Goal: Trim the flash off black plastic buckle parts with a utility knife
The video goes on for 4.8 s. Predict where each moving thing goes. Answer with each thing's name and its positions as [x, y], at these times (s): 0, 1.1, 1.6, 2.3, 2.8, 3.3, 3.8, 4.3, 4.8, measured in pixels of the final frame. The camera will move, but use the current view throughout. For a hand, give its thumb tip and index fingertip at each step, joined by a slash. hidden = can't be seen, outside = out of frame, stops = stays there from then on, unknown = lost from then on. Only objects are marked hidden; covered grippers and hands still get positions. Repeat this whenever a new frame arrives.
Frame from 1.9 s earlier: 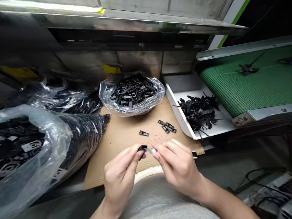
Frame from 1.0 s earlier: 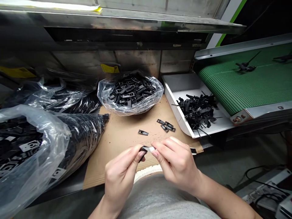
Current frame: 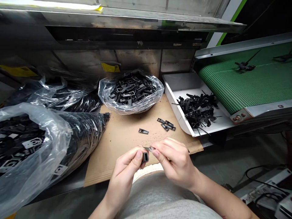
utility knife: [165, 150] [160, 156] [164, 150] [173, 155] [169, 150] [177, 139] [180, 149] stops
black plastic buckle: [145, 156] [144, 148] [153, 150] hidden hidden hidden hidden hidden hidden
flat black plastic buckle lever: [144, 131] [144, 131] [144, 131] [145, 134] [150, 140] [151, 145] stops
left hand: [142, 150]/[146, 163] [141, 144]/[144, 156] [152, 146]/[152, 161] [149, 126]/[148, 124] [149, 136]/[152, 137] [154, 147]/[158, 142] [151, 149]/[155, 139] stops
right hand: [156, 152]/[149, 152] [152, 153]/[162, 167] [151, 138]/[152, 139] [165, 138]/[165, 140] [156, 141]/[161, 144] [170, 141]/[162, 131] [168, 146]/[162, 141] stops

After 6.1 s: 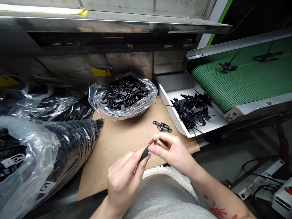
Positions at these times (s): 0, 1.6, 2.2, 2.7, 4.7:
utility knife: [163, 145] outside [232, 39] [144, 138] [144, 144]
black plastic sprue with molded parts: [228, 66] [228, 66] [216, 57] [138, 146] hidden
right hand: [149, 145]/[149, 146] outside [221, 39]/[220, 41] [139, 140]/[138, 144] [136, 143]/[139, 131]

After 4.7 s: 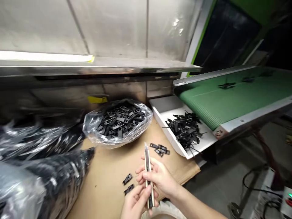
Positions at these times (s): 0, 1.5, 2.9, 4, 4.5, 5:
utility knife: [148, 175] [166, 183] [167, 204] [168, 183] [169, 190] [171, 196]
black plastic buckle: [129, 189] [144, 183] [143, 186] [140, 191] [142, 197] [144, 201]
right hand: [142, 175]/[142, 159] [163, 186]/[154, 182] [159, 196]/[158, 210] [159, 186]/[152, 183] [157, 194]/[157, 206] [160, 200]/[160, 214]

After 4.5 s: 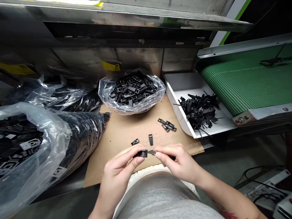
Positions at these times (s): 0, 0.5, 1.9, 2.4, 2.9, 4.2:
utility knife: [168, 156] [169, 160] [166, 159] [168, 142] [165, 148] [169, 157]
black plastic buckle: [135, 142] [135, 142] [135, 142] [135, 142] hidden [148, 154]
right hand: [156, 155]/[155, 164] [158, 161]/[157, 170] [160, 158]/[150, 158] [160, 141]/[158, 137] [161, 148]/[156, 146] [159, 155]/[161, 167]

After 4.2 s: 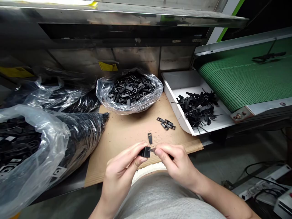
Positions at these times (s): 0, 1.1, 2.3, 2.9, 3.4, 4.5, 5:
utility knife: [167, 154] [167, 154] [165, 149] [166, 151] [166, 152] [162, 154] [163, 169]
black plastic buckle: [145, 152] [143, 150] [141, 144] [141, 149] stops
left hand: [144, 157]/[147, 146] [142, 155]/[145, 147] [141, 148]/[138, 144] [141, 153]/[143, 144] [141, 154]/[143, 145] [135, 154]/[142, 147] [138, 152]/[143, 146]
right hand: [156, 152]/[159, 164] [155, 160]/[148, 148] [159, 149]/[152, 144] [157, 152]/[150, 147] [156, 152]/[149, 147] [149, 155]/[146, 164] [151, 166]/[147, 176]

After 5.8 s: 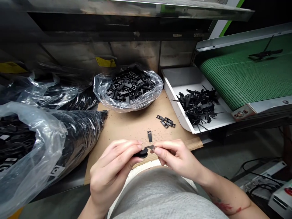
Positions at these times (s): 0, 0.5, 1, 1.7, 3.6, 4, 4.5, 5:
utility knife: [165, 150] [165, 151] [168, 151] [163, 146] [154, 133] [156, 137] [171, 147] [183, 131]
black plastic buckle: [142, 153] [143, 153] [146, 154] [146, 145] hidden hidden hidden hidden
flat black plastic buckle lever: [150, 136] [150, 136] [150, 136] [150, 136] [149, 136] [143, 141] [145, 143] [144, 146]
left hand: [139, 158]/[144, 150] [139, 158]/[146, 150] [144, 157]/[151, 151] [145, 149]/[147, 142] unknown
right hand: [155, 151]/[157, 164] [154, 153]/[155, 163] [158, 153]/[157, 163] [151, 150]/[148, 141] [146, 131]/[148, 130] [147, 137]/[146, 137] [157, 146]/[152, 140] [172, 126]/[167, 123]

